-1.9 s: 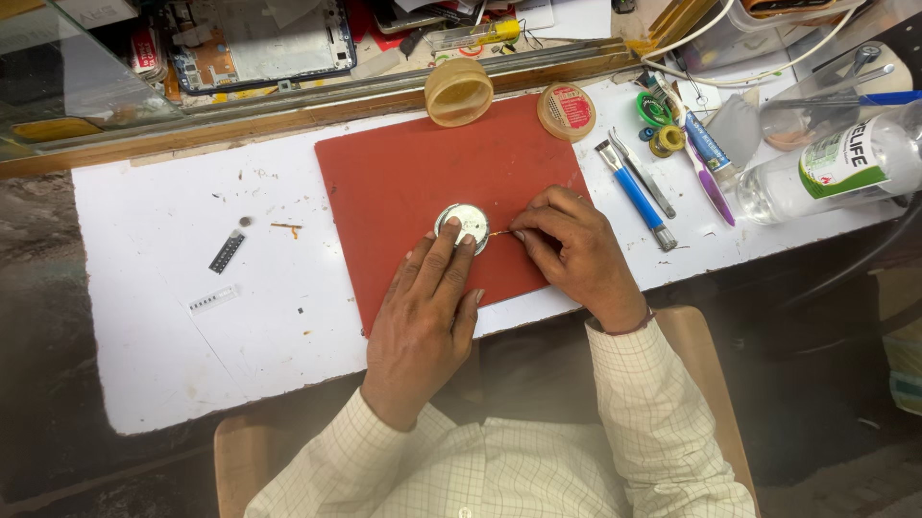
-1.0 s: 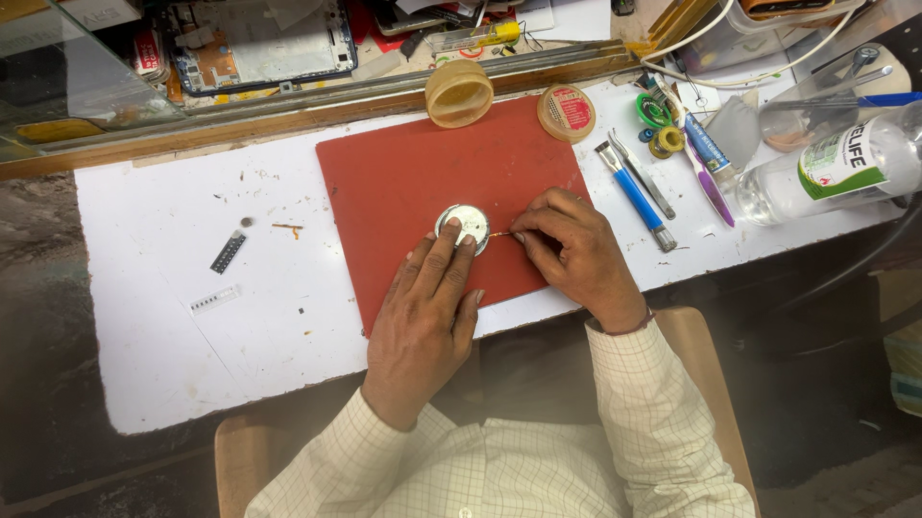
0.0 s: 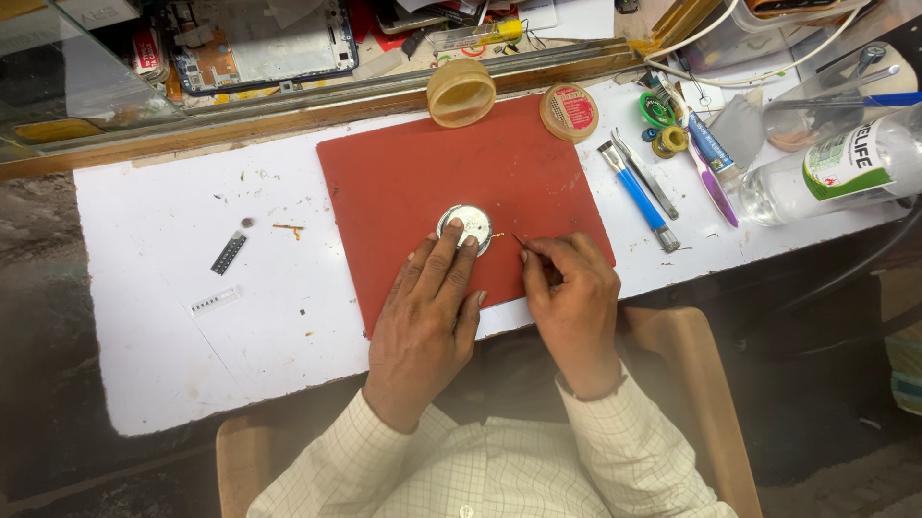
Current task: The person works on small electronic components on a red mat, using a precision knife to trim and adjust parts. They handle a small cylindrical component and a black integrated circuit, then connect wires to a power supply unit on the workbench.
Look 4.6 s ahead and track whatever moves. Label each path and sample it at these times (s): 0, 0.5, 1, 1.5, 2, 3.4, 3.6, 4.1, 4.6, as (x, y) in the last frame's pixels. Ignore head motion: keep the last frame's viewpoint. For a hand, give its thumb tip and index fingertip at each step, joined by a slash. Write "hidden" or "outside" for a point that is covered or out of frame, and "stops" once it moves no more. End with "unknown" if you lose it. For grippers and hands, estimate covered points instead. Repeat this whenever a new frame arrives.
right hand: (530, 254)/(532, 242) (523, 249)/(528, 245) (517, 252)/(522, 252) (516, 253)/(521, 253) (514, 253)/(518, 253) (511, 249)/(512, 244) stops

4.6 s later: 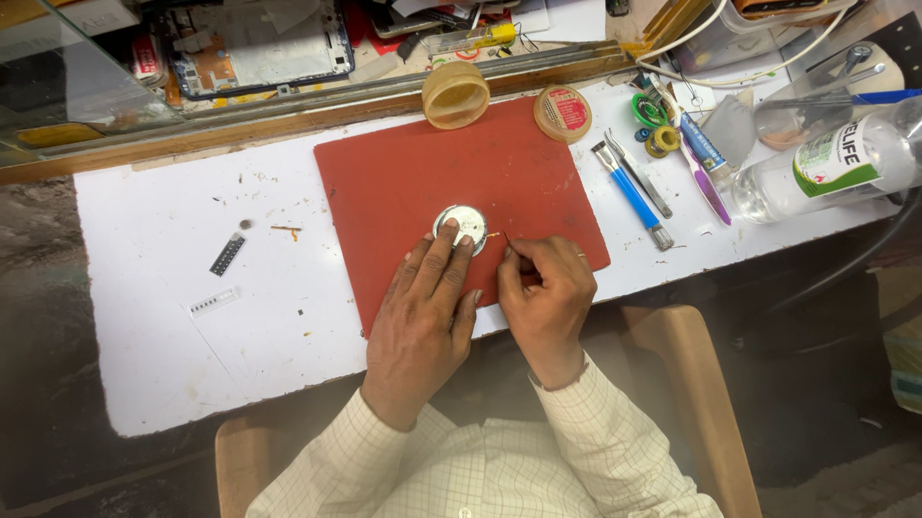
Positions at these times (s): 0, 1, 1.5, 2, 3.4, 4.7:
round silver metal cylinder: (460, 229) (465, 241) (372, 214) (366, 219) stops
small thin steel blade: (507, 240) (580, 199) stops
small orange flex strip with white tip: (493, 235) (493, 246) (484, 254) (493, 248) (486, 227) (471, 210)
left hand: (475, 289)/(463, 239) (482, 261)/(464, 200) (392, 229)/(367, 186) (491, 252)/(466, 226) (486, 226)/(476, 233) (483, 221)/(474, 238)
right hand: (512, 248)/(514, 244) (506, 253)/(502, 242) (505, 250)/(510, 248) (503, 252)/(508, 242) (506, 221)/(494, 233) (507, 217)/(499, 229)

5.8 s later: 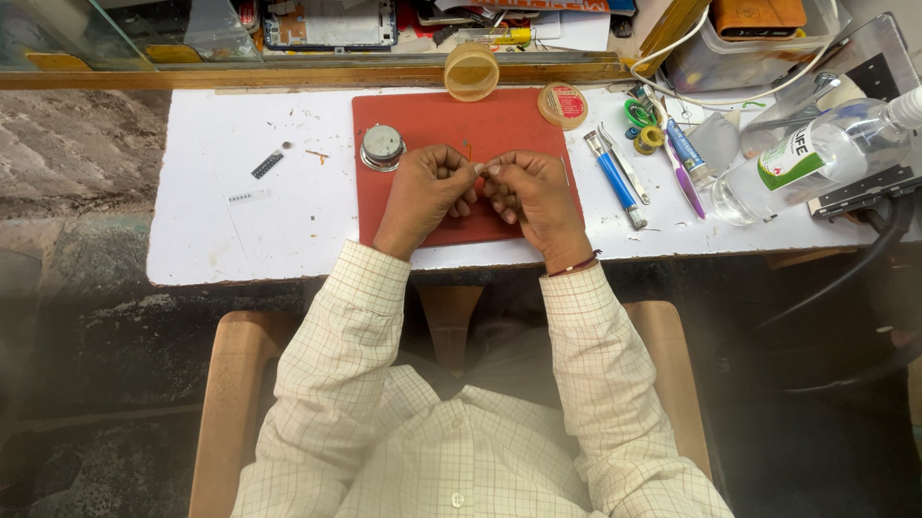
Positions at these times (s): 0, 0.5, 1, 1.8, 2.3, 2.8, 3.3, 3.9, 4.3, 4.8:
small thin steel blade: (565, 173) (565, 171) (566, 169) (483, 174) stops
left hand: (479, 164)/(470, 178) (465, 161)/(461, 169) (462, 160)/(451, 165) (466, 159)/(456, 139) (466, 159)/(453, 136) stops
right hand: (496, 167)/(485, 173) (557, 165)/(554, 162) (571, 174)/(581, 181) (498, 182)/(493, 171) (493, 172)/(493, 170) stops

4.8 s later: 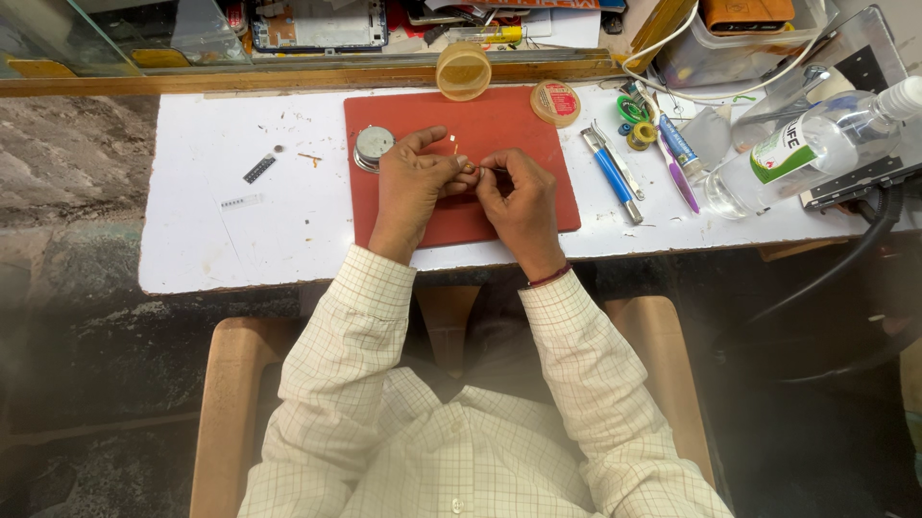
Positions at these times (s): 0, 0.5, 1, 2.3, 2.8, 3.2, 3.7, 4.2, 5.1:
small thin steel blade: (477, 168) (477, 168) (476, 168) hidden (469, 152) stops
small orange flex strip with white tip: (455, 147) (455, 148) (456, 147) (470, 159) (456, 154) (453, 151) (454, 151) (454, 151) (439, 150)
left hand: (461, 158)/(443, 128) (460, 157)/(443, 128) (461, 156)/(444, 127) (468, 164)/(469, 157) (452, 150)/(457, 148) stops
right hand: (485, 168)/(485, 166) (486, 169)/(486, 166) (485, 169)/(485, 165) (477, 154)/(479, 149) stops

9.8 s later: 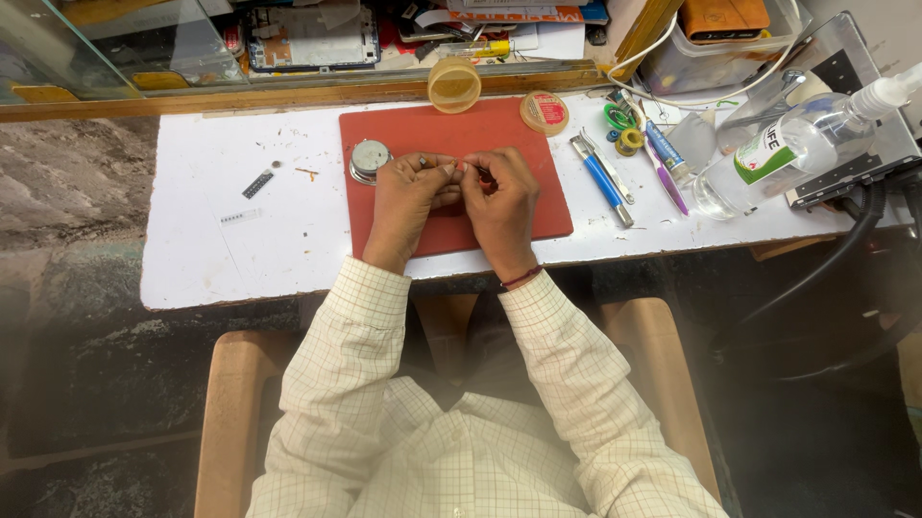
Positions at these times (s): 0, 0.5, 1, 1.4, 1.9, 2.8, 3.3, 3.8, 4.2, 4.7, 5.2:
small thin steel blade: (461, 164) (461, 164) (460, 164) (463, 159) (464, 161) (460, 162) (463, 161) (460, 164) (459, 164) (461, 165) (479, 158)

